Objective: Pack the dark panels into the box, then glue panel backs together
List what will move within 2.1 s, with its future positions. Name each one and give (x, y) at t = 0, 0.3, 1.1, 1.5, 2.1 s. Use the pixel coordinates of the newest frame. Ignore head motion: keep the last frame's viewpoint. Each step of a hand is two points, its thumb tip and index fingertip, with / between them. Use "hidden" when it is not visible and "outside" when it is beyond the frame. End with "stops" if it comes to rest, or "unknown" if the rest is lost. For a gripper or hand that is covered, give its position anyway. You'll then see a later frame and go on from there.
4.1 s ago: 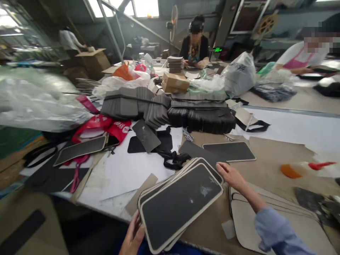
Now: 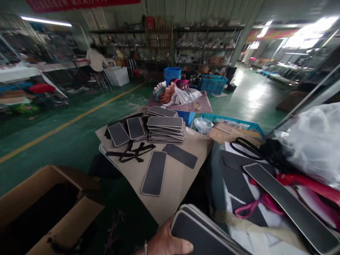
stack of dark panels with beige edges: (205, 235) (179, 168) (172, 154) (195, 180) outside
left hand: (189, 244)/(192, 223) (161, 167)/(163, 166) (160, 155)/(158, 156) unknown

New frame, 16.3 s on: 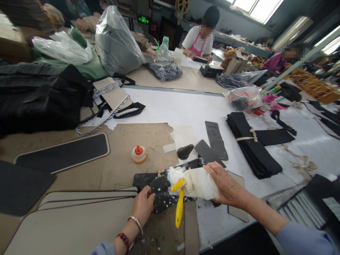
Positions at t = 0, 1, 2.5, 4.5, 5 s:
white plastic glue jug: (201, 183) (202, 183) (210, 183) stops
left hand: (152, 194)/(151, 197) (153, 196)/(152, 199) (212, 202)/(207, 172) (212, 195)/(211, 170) unknown
right hand: (211, 192)/(203, 168) (213, 193)/(205, 166) (215, 190)/(207, 169) (205, 156)/(202, 161) (197, 161)/(197, 165)

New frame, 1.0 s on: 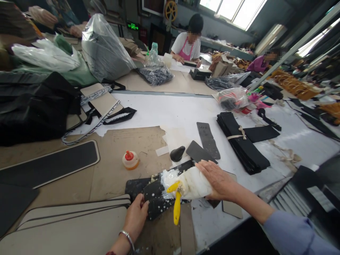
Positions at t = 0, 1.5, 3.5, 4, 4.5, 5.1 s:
white plastic glue jug: (194, 183) (202, 183) (205, 184) (203, 184) stops
left hand: (146, 202)/(145, 205) (204, 201)/(199, 172) (205, 194)/(202, 170) unknown
right hand: (205, 193)/(196, 166) (207, 189)/(198, 169) (197, 156)/(195, 162) (190, 162)/(190, 166) (189, 163)/(190, 164) (205, 157)/(203, 162)

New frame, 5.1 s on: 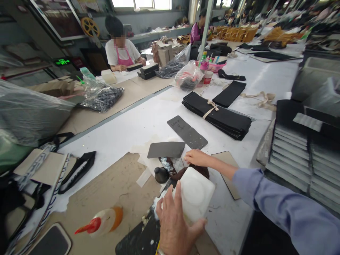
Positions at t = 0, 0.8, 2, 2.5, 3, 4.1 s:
left hand: (194, 217)/(179, 183) outside outside unknown
right hand: (185, 158)/(186, 163) (229, 197)/(224, 193) outside outside outside outside

